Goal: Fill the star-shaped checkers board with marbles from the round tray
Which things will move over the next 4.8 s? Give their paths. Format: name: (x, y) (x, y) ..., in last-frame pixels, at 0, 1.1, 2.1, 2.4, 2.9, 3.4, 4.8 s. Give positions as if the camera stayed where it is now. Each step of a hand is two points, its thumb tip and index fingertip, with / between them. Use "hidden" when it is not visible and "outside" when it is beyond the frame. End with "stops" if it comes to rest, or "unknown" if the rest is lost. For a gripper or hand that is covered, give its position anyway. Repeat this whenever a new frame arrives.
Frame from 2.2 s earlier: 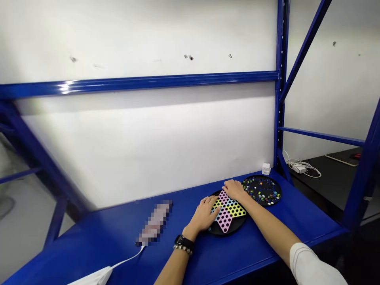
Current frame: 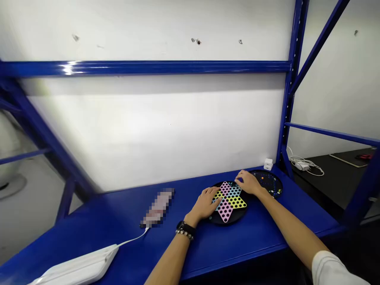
handful of light blue marbles: (237, 181) (258, 175) (247, 182) (244, 184) (242, 186) (240, 186) (253, 176)
right hand: (236, 180)/(237, 182) (260, 175)/(256, 177) unknown

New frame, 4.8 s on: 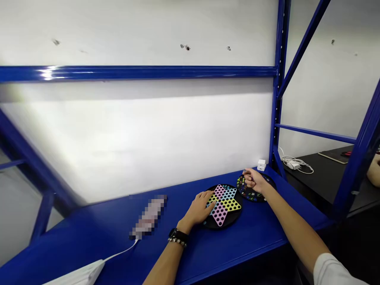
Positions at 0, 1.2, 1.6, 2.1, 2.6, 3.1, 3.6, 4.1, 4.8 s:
handful of light blue marbles: (247, 178) (254, 174) (245, 180) (248, 193) (238, 193) (233, 191) (232, 193) (231, 193) hidden
right hand: (245, 171)/(244, 178) (250, 173)/(254, 179) (243, 178)/(251, 184) (248, 200)/(247, 198) (235, 196)/(237, 197) (229, 195)/(233, 194) (228, 194)/(235, 197) (228, 193)/(233, 197) (232, 186)/(233, 184)

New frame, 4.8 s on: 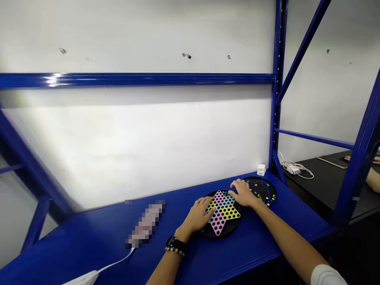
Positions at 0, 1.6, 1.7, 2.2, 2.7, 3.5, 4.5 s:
handful of white marbles: hidden (252, 187) (252, 191) (252, 182) (258, 176) (249, 181) (254, 181)
right hand: (232, 191)/(233, 189) (249, 187)/(253, 188) (251, 197)/(253, 192) (250, 185)/(253, 185) (255, 172)/(258, 179) (248, 177)/(249, 181) (253, 178)/(255, 181)

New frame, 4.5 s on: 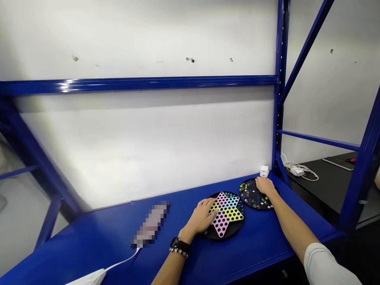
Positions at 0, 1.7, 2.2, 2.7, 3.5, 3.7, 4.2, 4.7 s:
handful of white marbles: (258, 182) (248, 181) (262, 183) (274, 185) (258, 186) (244, 187) (225, 226) (224, 229)
right hand: (257, 179)/(258, 183) (246, 178)/(247, 183) unknown

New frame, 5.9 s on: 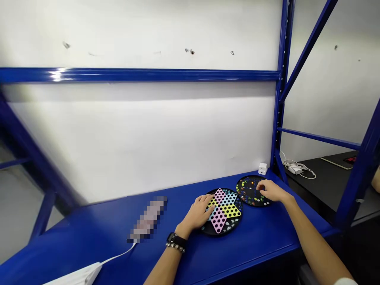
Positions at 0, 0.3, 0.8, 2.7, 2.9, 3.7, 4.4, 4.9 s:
handful of yellow-green marbles: (259, 189) (255, 195) (246, 176) (249, 180) (247, 181) (238, 188) (236, 188) (250, 177)
right hand: (262, 191)/(257, 191) (257, 201)/(254, 200) (245, 173)/(245, 172) (247, 173)/(246, 177) unknown

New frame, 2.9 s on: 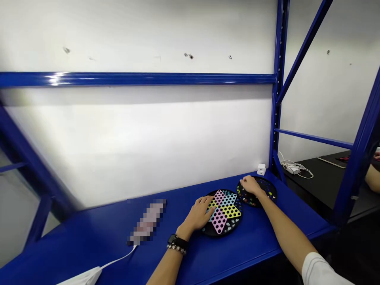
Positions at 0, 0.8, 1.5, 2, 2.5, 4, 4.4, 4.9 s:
handful of yellow-green marbles: (246, 182) (238, 188) (236, 189) (249, 178) (272, 190) hidden hidden (204, 227)
left hand: (214, 206)/(214, 198) (214, 206)/(214, 198) (214, 206)/(214, 198) (213, 207)/(214, 198) (214, 206)/(215, 198) (203, 199)/(204, 193) (204, 199)/(206, 194) (207, 199)/(210, 197)

